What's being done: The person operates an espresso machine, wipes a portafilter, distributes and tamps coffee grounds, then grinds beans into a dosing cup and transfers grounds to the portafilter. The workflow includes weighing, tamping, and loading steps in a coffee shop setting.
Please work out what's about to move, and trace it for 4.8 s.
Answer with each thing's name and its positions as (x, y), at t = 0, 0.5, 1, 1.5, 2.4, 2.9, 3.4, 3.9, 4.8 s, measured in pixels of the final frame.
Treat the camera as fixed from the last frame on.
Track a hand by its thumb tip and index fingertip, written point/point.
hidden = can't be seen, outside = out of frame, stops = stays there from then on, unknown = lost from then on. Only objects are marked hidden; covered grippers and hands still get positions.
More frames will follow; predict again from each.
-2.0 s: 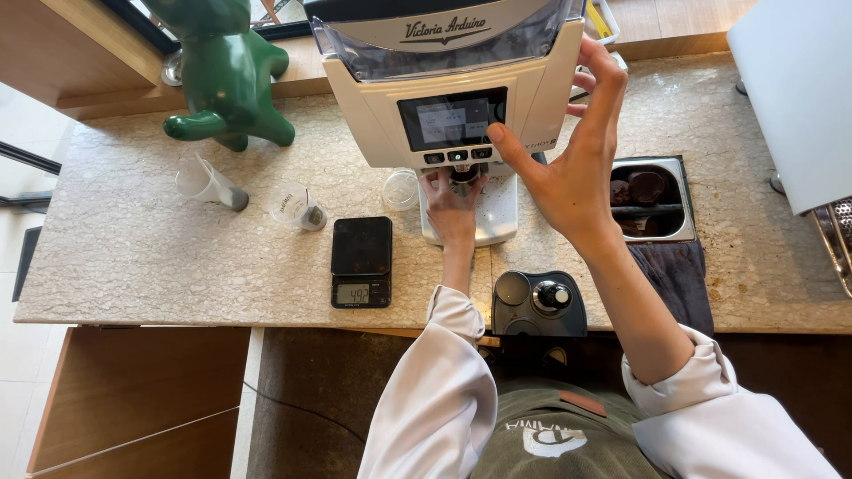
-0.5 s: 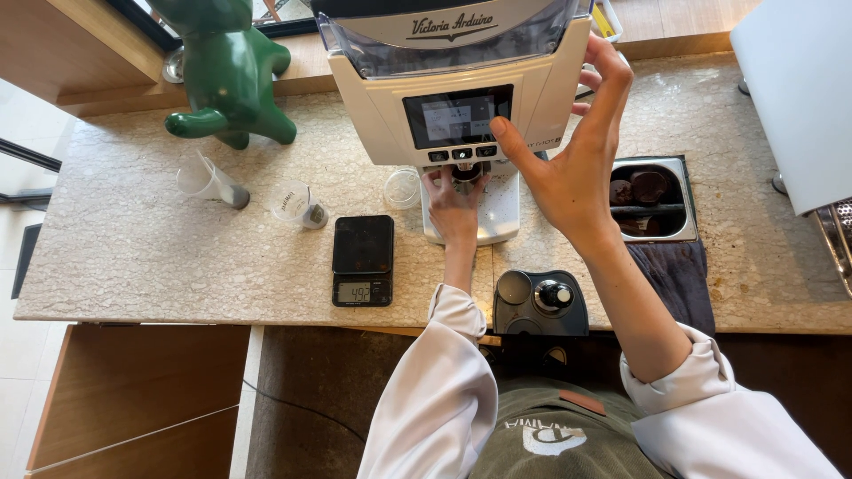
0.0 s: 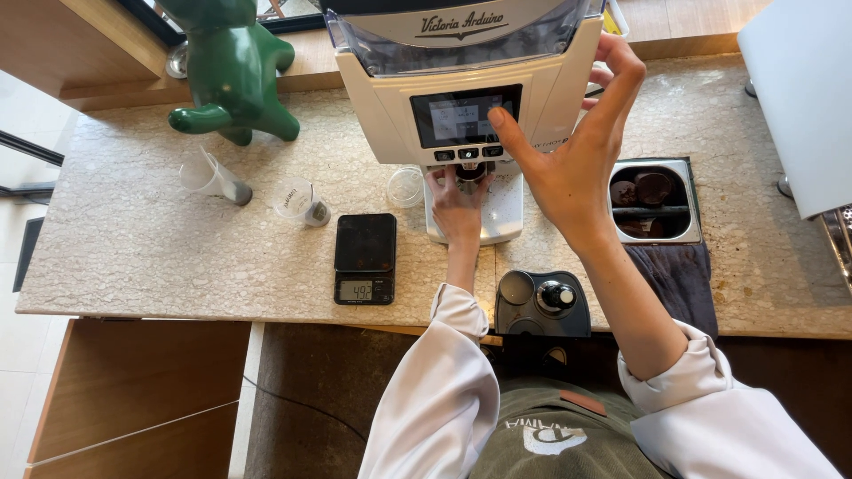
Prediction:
small glass dosing cup with green handle: (470, 176) (472, 178) (414, 222) (362, 243) stops
clear plastic cup of coffee grounds: (302, 205) (302, 205) (302, 205) (302, 205) (302, 205) (302, 205) (300, 204) (295, 208) (286, 222)
long metal spoon: (311, 200) (311, 200) (311, 200) (311, 200) (311, 200) (311, 200) (304, 200) (311, 194) (351, 207)
left hand: (493, 173)/(454, 166) (496, 176)/(462, 169) (436, 227)/(404, 206) (382, 249)/(327, 233) (311, 342)/(319, 338) (325, 273)/(281, 266) (325, 218)/(287, 190) (318, 224)/(282, 191) (317, 242)/(274, 202)
right hand: (493, 107)/(595, 50) (572, 118)/(631, 65) (629, 164)/(681, 113) (644, 209)/(676, 159) (619, 259)/(642, 232) (421, 282)/(418, 271) (297, 195)/(303, 187) (327, 175)/(316, 188) (386, 193)/(370, 200)

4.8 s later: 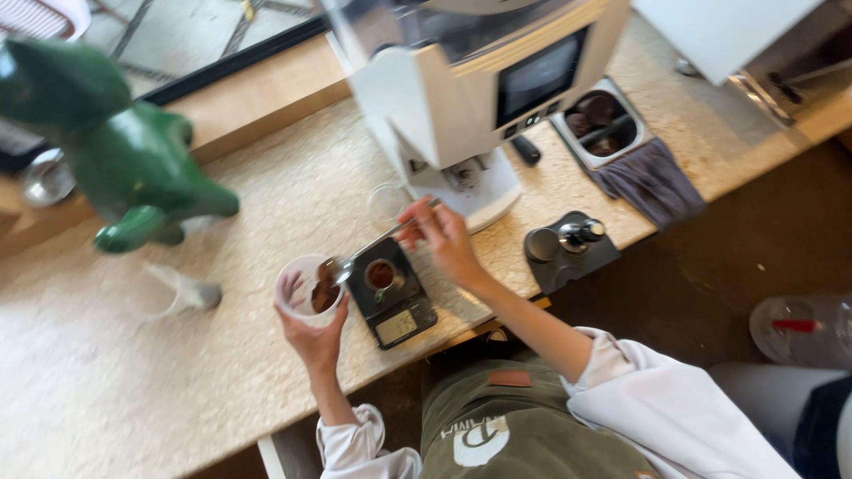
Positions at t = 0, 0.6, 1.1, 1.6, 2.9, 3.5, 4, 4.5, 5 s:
small glass dosing cup with green handle: (382, 277) (382, 277) (382, 277) (382, 277) (382, 277) (381, 277) (380, 277) (397, 277) (646, 214)
clear plastic cup of coffee grounds: (310, 290) (280, 340) (284, 334) (302, 328) (300, 331) (298, 297) (285, 287) stops
long metal spoon: (382, 238) (407, 263) (414, 246) (397, 261) (412, 254) (290, 303) (298, 279) stops
left hand: (349, 296)/(284, 277) (317, 337)/(250, 333) (320, 335)/(257, 330) (329, 337)/(271, 321) (327, 339)/(270, 323) (328, 304)/(273, 286) (316, 293)/(262, 276) (319, 306)/(250, 286) (330, 342)/(257, 353)
right hand: (421, 204)/(402, 220) (427, 254)/(420, 264) (443, 235)/(431, 244) (423, 244)/(415, 256) (439, 229)/(427, 243) (301, 295)/(297, 292) (392, 303)/(369, 255) (397, 299)/(386, 264) (629, 227)/(646, 199)

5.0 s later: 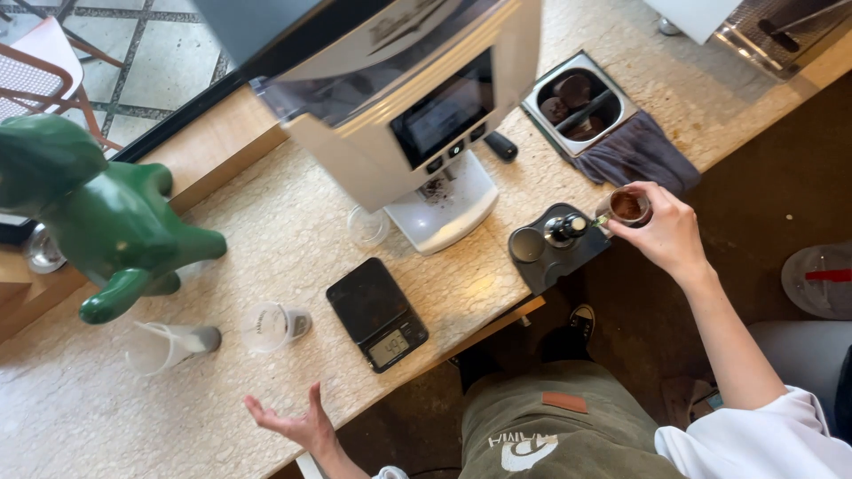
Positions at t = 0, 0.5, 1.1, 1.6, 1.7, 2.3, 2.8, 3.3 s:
small glass dosing cup with green handle: (627, 208) (682, 99) (667, 76) stops
left hand: (316, 381)/(248, 400) (479, 372)/(439, 388) (657, 259)/(650, 256) (808, 137)/(807, 146) outside outside outside outside
right hand: (608, 224)/(622, 192) (665, 111)/(695, 81) (683, 109)/(711, 82) outside outside outside outside outside

